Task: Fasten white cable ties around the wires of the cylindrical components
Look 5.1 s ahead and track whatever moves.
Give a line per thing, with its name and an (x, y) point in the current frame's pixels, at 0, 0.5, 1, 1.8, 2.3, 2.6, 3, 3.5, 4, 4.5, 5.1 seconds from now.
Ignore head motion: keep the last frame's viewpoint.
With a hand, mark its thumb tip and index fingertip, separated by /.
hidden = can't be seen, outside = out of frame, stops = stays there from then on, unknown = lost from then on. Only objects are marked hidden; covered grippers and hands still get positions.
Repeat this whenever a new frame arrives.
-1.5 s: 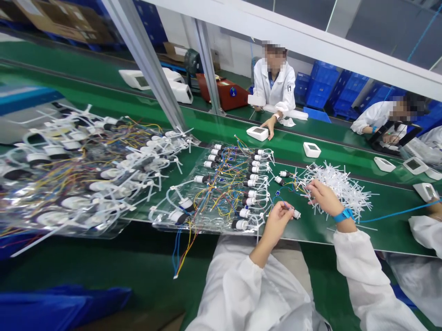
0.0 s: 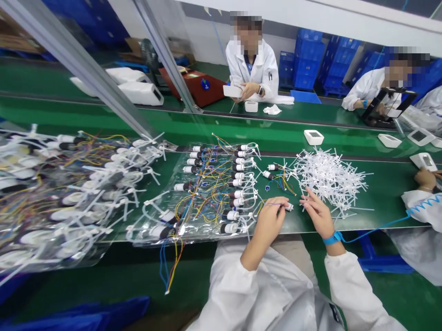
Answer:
right hand: (305, 205)/(299, 202) (303, 200)/(300, 193) (303, 204)/(300, 202) (297, 197)/(298, 198) (295, 201)/(297, 201) (294, 201)/(296, 201) (293, 204)/(294, 197) (292, 204)/(293, 199) stops

